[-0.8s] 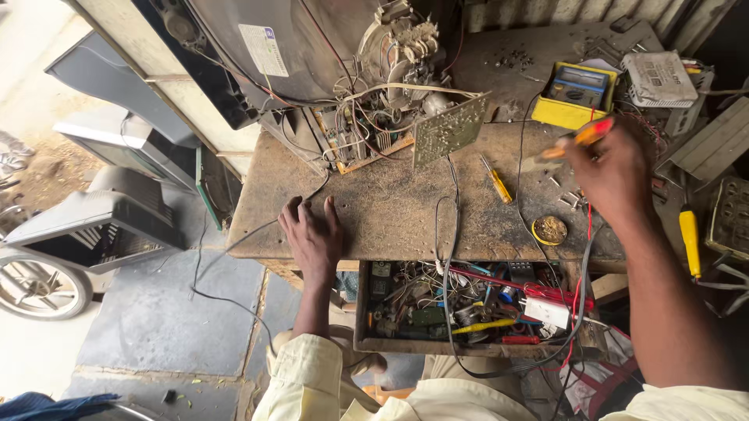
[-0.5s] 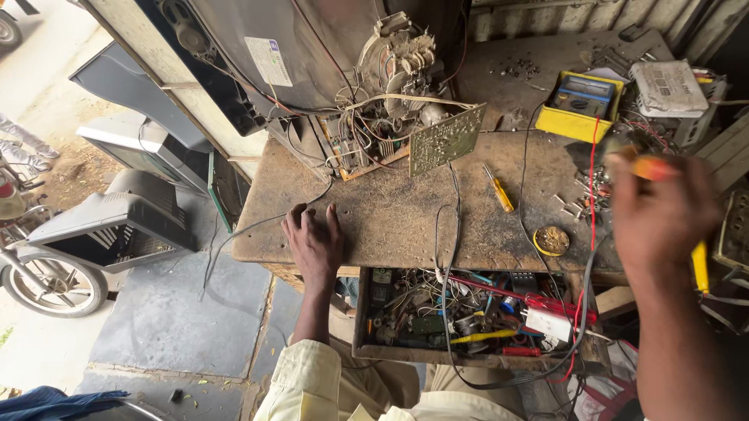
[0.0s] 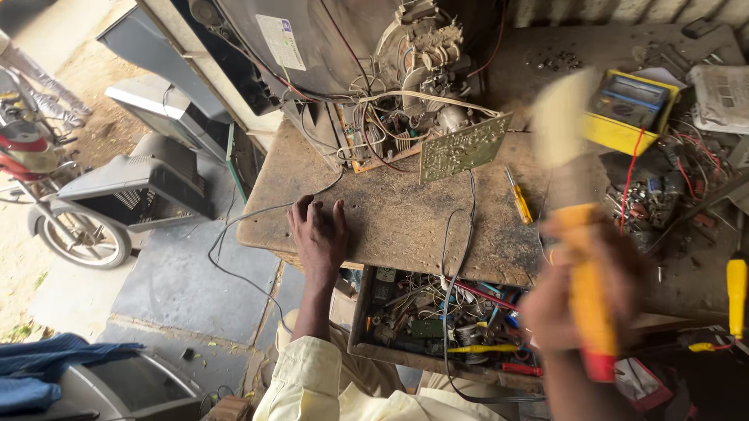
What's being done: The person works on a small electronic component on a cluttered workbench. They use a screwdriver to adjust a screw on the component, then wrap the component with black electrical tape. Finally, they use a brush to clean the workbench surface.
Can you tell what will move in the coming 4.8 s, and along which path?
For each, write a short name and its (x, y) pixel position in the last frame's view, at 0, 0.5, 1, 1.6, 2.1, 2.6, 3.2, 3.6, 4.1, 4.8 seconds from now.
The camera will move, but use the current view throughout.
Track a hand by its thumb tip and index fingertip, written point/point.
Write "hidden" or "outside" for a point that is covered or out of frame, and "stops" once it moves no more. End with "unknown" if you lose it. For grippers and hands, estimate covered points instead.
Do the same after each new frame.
paintbrush with orange handle and red tip: (576, 222) (424, 274) (492, 277) (474, 275) (424, 285) (493, 260) (404, 311) (478, 269) (454, 278) (487, 262)
right hand: (546, 252)/(576, 239) (446, 325)/(455, 291) (491, 302)/(487, 297) (475, 291)/(472, 288) (461, 294)/(467, 284) (497, 281)/(499, 271) (434, 336)/(434, 318) (483, 290)/(491, 278) (461, 296)/(458, 294) (502, 284)/(507, 276)

